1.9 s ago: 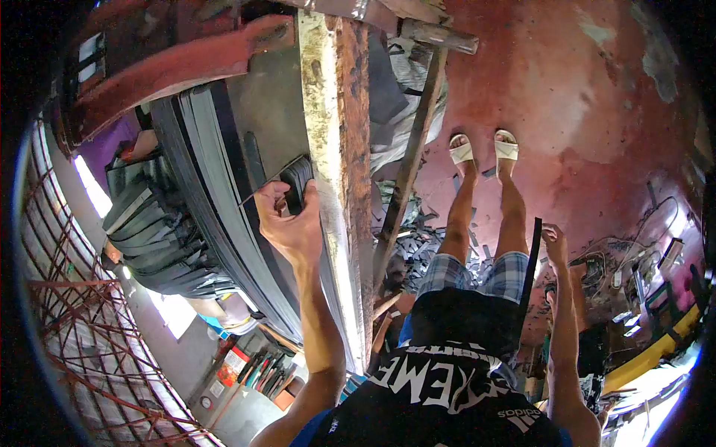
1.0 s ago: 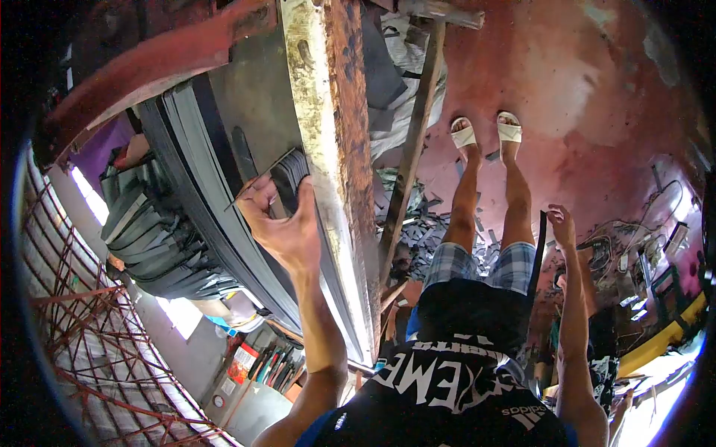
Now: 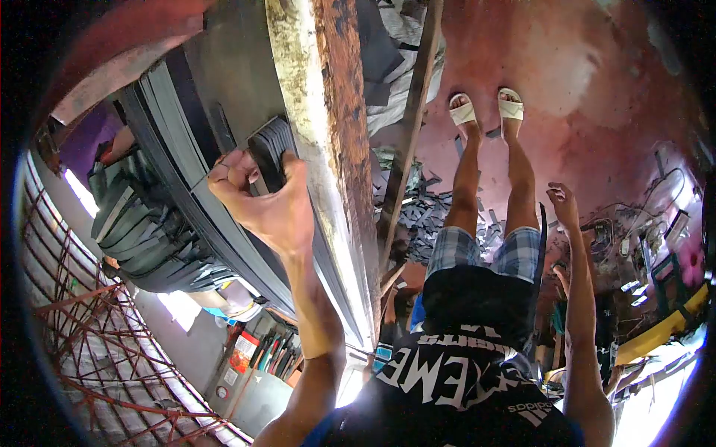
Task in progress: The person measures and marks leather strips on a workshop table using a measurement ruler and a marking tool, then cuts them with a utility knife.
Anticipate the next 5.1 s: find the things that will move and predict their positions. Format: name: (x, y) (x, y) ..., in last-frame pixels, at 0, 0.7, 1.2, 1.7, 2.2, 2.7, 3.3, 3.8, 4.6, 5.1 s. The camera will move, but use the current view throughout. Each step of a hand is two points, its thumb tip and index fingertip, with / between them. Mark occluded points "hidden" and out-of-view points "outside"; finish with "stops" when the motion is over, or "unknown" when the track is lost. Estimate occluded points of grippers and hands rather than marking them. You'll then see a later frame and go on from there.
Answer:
bundle of black leather strips: (315, 246) (305, 242) (312, 239) (301, 242) (316, 269) (325, 254) (323, 304) (328, 301) (342, 331) (343, 341)
left hand: (286, 156)/(236, 156) (276, 151)/(258, 156) (280, 150)/(260, 150) (281, 146)/(263, 143) (401, 254)/(395, 245) (461, 333)/(460, 331) (356, 333)/(345, 334) (343, 316)/(339, 313) (350, 333)/(346, 330) (351, 343)/(340, 345)
right hand: (549, 190)/(549, 184) (550, 192)/(550, 187) (557, 187)/(557, 179) (590, 198)/(587, 191) (375, 196)/(355, 185) (299, 177)/(281, 178) (297, 220)/(280, 218) (303, 230)/(288, 225) (341, 320)/(328, 315) (343, 332)/(332, 328)

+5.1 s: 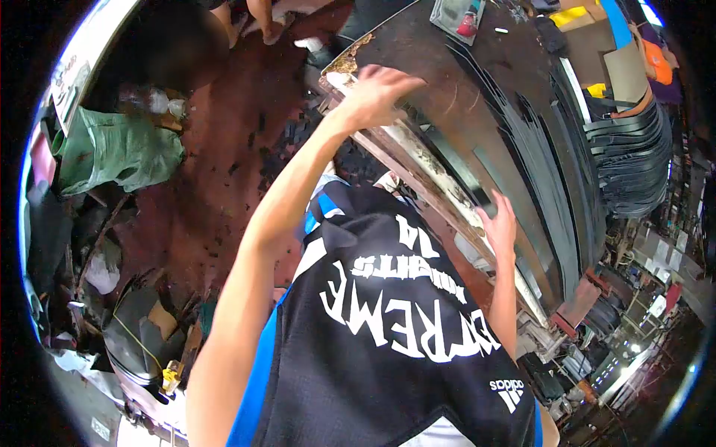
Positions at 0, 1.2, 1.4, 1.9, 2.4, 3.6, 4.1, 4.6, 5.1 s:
bundle of black leather strips: (464, 179) (472, 188) (475, 193) (495, 205) (491, 204) (471, 188) (468, 188) (468, 187) (472, 175)
red and teal utility knife: (470, 20) (470, 20) (470, 20) (470, 20) (461, 10) (410, 153) (421, 145) (423, 140) (425, 135)
left hand: (398, 110)/(420, 85) (286, 162)/(282, 156) (301, 101)/(301, 96) (482, 32)/(473, 10) (470, 16)/(455, 0) (406, 162)/(419, 138) (418, 160)/(425, 133) (420, 156)/(426, 130) (425, 157)/(428, 125)
right hand: (480, 208)/(492, 192) (427, 149)/(442, 125) (425, 151)/(438, 130) (453, 169)/(465, 155) (449, 162)/(455, 150) (423, 144)/(430, 136) stops

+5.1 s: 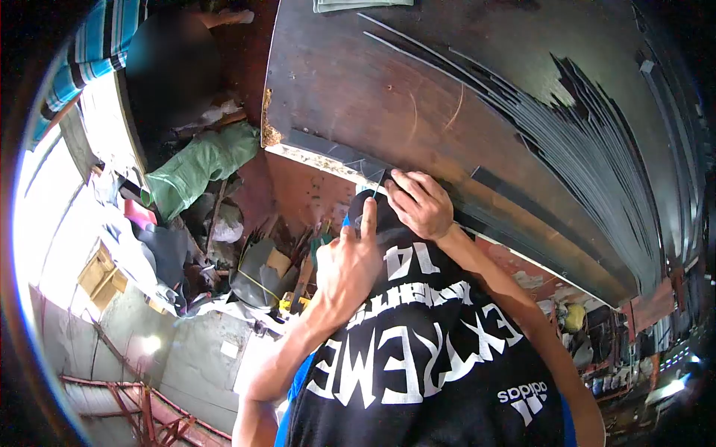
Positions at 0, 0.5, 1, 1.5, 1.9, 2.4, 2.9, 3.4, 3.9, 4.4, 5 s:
bundle of black leather strips: (470, 216) (467, 219) (465, 234) (469, 226) (470, 220) (464, 236) (465, 233) (464, 229) (460, 235) (464, 230) (459, 238)
red and teal utility knife: (367, 210) (375, 192) (362, 211) (364, 216) (375, 191) (363, 209) (355, 222) (361, 210) (354, 221) (365, 210) (345, 227)
left hand: (365, 241)/(369, 197) (372, 234)/(370, 189) (365, 228)/(368, 198) (360, 242)/(364, 206) (373, 238)/(367, 189) (364, 224)/(366, 196) (355, 241)/(362, 211) (366, 235)/(363, 194) (359, 236)/(360, 205) (365, 234)/(369, 199) (342, 246)/(341, 229)

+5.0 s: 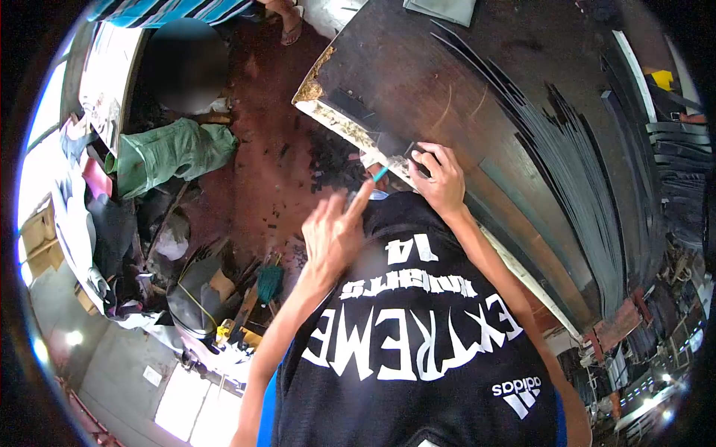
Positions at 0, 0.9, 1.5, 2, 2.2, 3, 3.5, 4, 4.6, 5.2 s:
red and teal utility knife: (375, 181) (390, 174) (394, 172) (387, 175) (388, 173) (386, 178) (390, 168) (387, 174) (396, 173) (369, 138)
left hand: (359, 210)/(372, 180) (386, 190)/(397, 160) (382, 202)/(393, 163) (384, 195)/(393, 162) (387, 193)/(396, 161) (376, 204)/(387, 169) (391, 193)/(398, 155) (373, 200)/(388, 169) (389, 201)/(393, 163) (354, 166)/(367, 136)

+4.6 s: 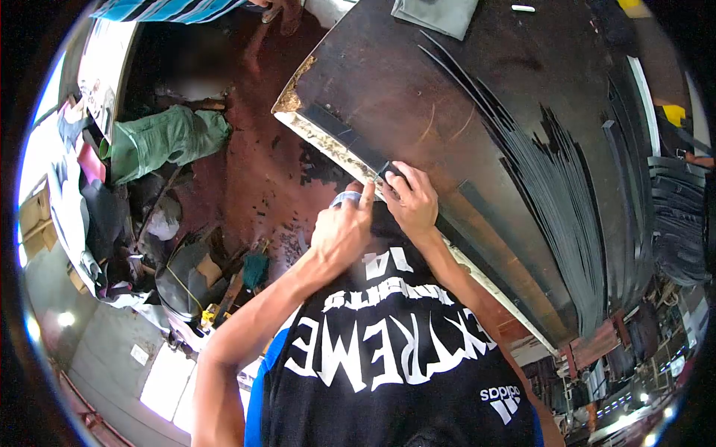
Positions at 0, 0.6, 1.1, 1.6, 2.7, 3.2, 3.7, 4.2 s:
bundle of black leather strips: (450, 231) (478, 214) (480, 197) (497, 206) (467, 203) (500, 210) (491, 222) (473, 245)
red and teal utility knife: (367, 194) (340, 160) (306, 167) (358, 102) (343, 105) stops
left hand: (358, 221)/(366, 184) (324, 187)/(337, 160) (291, 204)/(299, 179) (362, 140)/(362, 112) (400, 175)/(415, 155) (430, 222)/(459, 220) (432, 222)/(457, 222) (530, 243)/(556, 235)
right hand: (387, 184)/(389, 174) (386, 183)/(391, 176) (384, 184)/(395, 163) (419, 216)/(434, 203) (511, 293)/(522, 285) (474, 261)/(488, 251) (468, 264)/(485, 255) (596, 300)/(601, 297)

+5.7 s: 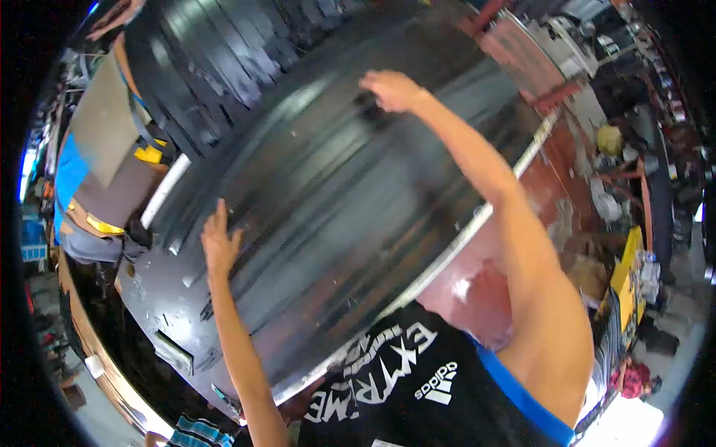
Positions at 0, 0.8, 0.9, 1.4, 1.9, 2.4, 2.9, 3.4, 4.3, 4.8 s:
bundle of black leather strips: (414, 263) (390, 274) (382, 275) (349, 294) (333, 276) (321, 270) (340, 269) (336, 268) (327, 264) (328, 265)
left hand: (235, 231)/(221, 200) (304, 377)/(296, 362) (304, 376)/(296, 361) (297, 380)/(285, 367) (292, 421)/(284, 420) (289, 418)/(284, 416) (292, 416)/(288, 412) (296, 415)/(292, 410) (303, 413)/(300, 408) (305, 410)/(302, 405)
right hand: (379, 99)/(364, 85) (454, 250)/(436, 234) (423, 282)/(403, 266) (344, 347)/(325, 337) (282, 385)/(269, 378) (276, 402)/(264, 393) stops

